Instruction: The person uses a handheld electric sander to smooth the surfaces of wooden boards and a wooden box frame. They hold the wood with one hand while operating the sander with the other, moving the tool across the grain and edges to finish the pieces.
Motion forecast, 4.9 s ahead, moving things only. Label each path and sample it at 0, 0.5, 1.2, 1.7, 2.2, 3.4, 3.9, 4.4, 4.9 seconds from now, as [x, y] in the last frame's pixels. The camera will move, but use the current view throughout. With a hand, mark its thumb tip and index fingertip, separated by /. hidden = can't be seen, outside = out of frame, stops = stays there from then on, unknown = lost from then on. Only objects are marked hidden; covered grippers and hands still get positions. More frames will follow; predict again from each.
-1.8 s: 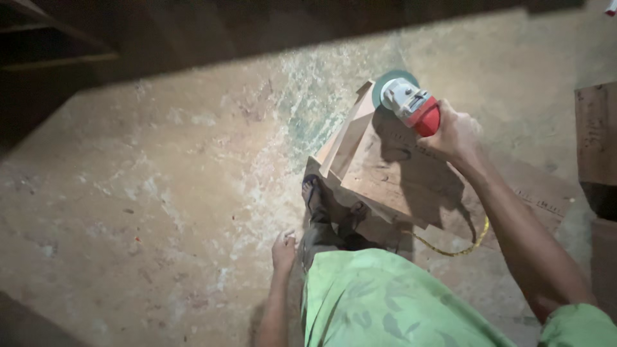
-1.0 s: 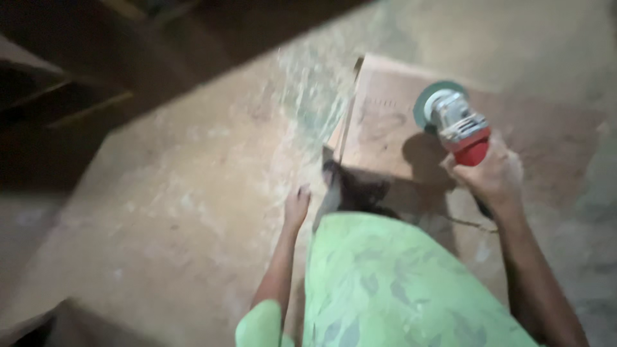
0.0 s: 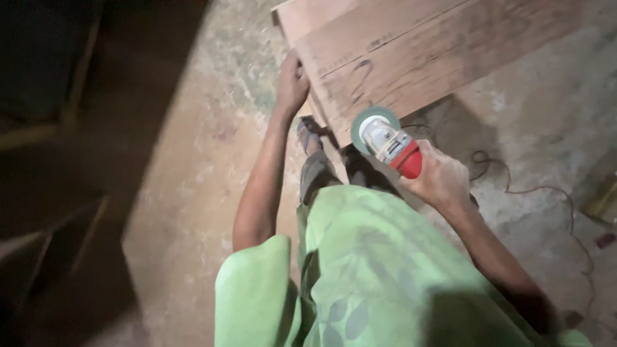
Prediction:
red and silver electric disc sander: [392, 147] [490, 106] [479, 109] [432, 112] [381, 139] [485, 69] [449, 66] [366, 84] [432, 43]
wooden drawer box: [424, 48] [432, 50] [431, 49] [435, 46] [432, 45] [437, 48] [439, 36] stops
right hand: [402, 175]/[415, 145] [473, 140]/[506, 113] [463, 145]/[496, 113] [435, 148]/[457, 123] [395, 168]/[408, 136] [459, 113]/[492, 87] [441, 106]/[481, 58] [380, 122]/[399, 85] [429, 89]/[459, 47]

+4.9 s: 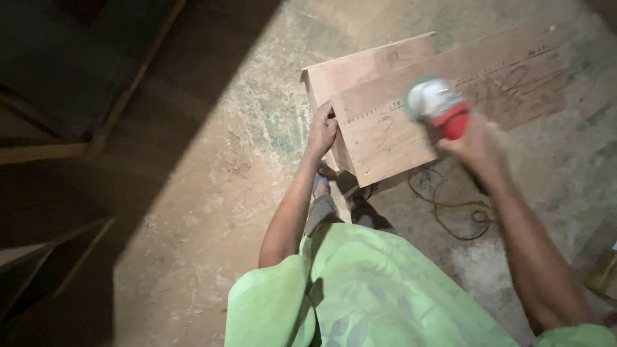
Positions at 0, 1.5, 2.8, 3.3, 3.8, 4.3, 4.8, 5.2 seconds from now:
red and silver electric disc sander: [443, 109] [468, 86] [461, 79] [569, 42] [484, 76] [470, 99] [554, 81] [489, 106]
wooden drawer box: [448, 101] [440, 106] [470, 107] [467, 107] [452, 113] [450, 113] [448, 109] [446, 109]
left hand: [333, 120]/[337, 99] [336, 117]/[338, 102] [368, 77]/[359, 60] [368, 79]/[360, 86] [365, 79]/[355, 87] [363, 79]/[353, 91] [363, 79]/[353, 90] [360, 78]/[352, 82]
right hand: [440, 145]/[465, 114] [463, 121]/[489, 93] [469, 107]/[486, 82] [553, 75]/[587, 53] [496, 109]/[507, 94] [480, 129]/[495, 102] [538, 111]/[571, 95] [498, 136]/[514, 115]

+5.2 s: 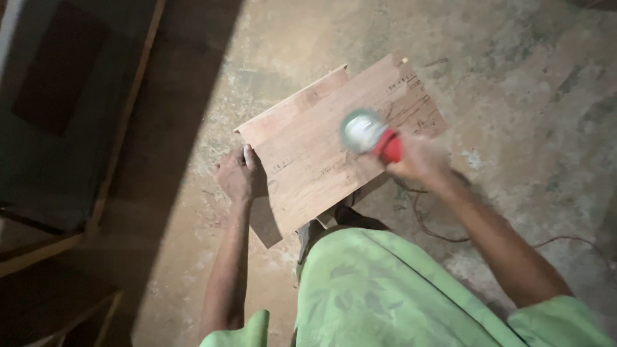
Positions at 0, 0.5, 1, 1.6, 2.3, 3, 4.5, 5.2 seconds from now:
red and silver electric disc sander: [377, 140] [355, 175] [428, 135] [460, 133] [446, 137] [449, 151] [461, 124] [456, 101]
right hand: [392, 167]/[403, 142] [380, 195]/[386, 171] [427, 163]/[451, 139] [450, 160]/[476, 137] [442, 165]/[464, 138] [437, 178]/[466, 157] [463, 152]/[485, 126] [465, 129]/[476, 98]

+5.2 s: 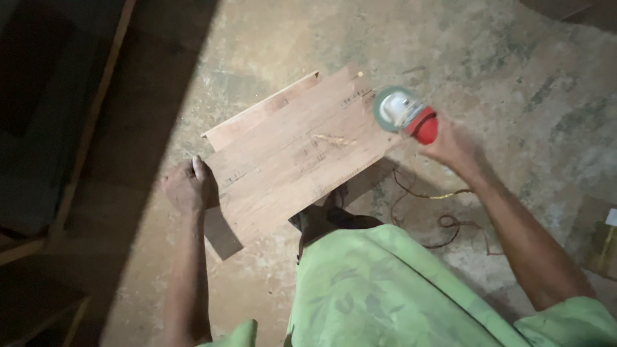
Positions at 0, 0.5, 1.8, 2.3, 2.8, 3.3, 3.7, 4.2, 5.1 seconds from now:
red and silver electric disc sander: [414, 118] [414, 100] [381, 71] [387, 67] [440, 164] [365, 105] [423, 64] [476, 142] [497, 180]
wooden drawer box: [299, 162] [298, 161] [296, 163] [297, 162] [296, 162] [291, 161] [297, 161] [298, 153] [323, 142]
left hand: [199, 159]/[196, 169] [198, 158]/[197, 164] [199, 159]/[197, 164] [198, 157]/[198, 162] [199, 159]/[197, 165] [198, 157]/[197, 161] [199, 161]/[197, 165] [278, 110]/[271, 92] [238, 155]/[243, 164]
right hand: [422, 146]/[433, 115] [418, 135]/[433, 101] [392, 99]/[402, 65] [394, 98]/[412, 66] [442, 193]/[459, 165] [381, 132]/[393, 108] [422, 100]/[444, 72] [456, 165]/[479, 149] [467, 197]/[491, 188]

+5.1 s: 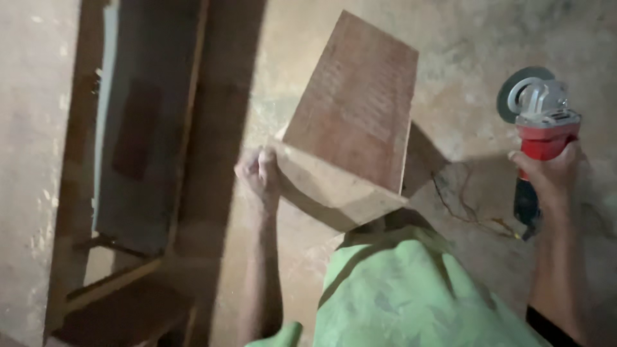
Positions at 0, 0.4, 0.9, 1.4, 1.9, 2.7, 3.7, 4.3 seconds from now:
red and silver electric disc sander: [545, 127] [513, 127] [450, 117] [339, 171] outside [344, 208] [315, 236] [365, 201]
wooden drawer box: [342, 130] [337, 131] [311, 124] [270, 179] outside [304, 151] [309, 159] [308, 158]
left hand: [263, 152]/[273, 161] [237, 179]/[250, 170] [211, 168]/[220, 155] [235, 228]/[208, 227] [230, 259]/[210, 257] [226, 184]/[204, 175] [236, 185]/[213, 172] [234, 187]/[211, 173]
right hand: [511, 153]/[542, 138] [495, 160]/[511, 155] [445, 158]/[461, 135] [346, 200]/[351, 166] outside [360, 237]/[360, 198] [333, 256]/[325, 224] [377, 234]/[383, 195]

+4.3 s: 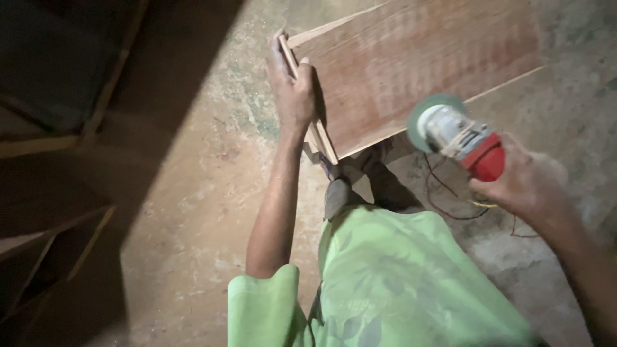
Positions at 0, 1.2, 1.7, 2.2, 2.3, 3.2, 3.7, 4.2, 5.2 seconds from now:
red and silver electric disc sander: [467, 144] [577, 99] [541, 103] outside [599, 97] [591, 116] [598, 127] [555, 141] [482, 146]
wooden drawer box: [415, 67] [388, 72] [382, 76] [419, 62] [419, 62] [411, 65] [364, 43] [425, 50] [411, 54]
left hand: [305, 65]/[277, 30] [287, 74]/[267, 40] [284, 77]/[263, 41] [347, 32]/outside [399, 19]/outside outside/[378, 15] [427, 28]/[399, 18] [430, 10]/outside [361, 33]/[329, 7]
right hand: [470, 183]/[494, 143] [567, 141]/[605, 109] [549, 140]/[572, 109] [596, 125]/outside [585, 130]/[616, 107] [579, 147]/[610, 126] [578, 160]/[607, 141] [536, 173]/[571, 143] [486, 185]/[506, 143]

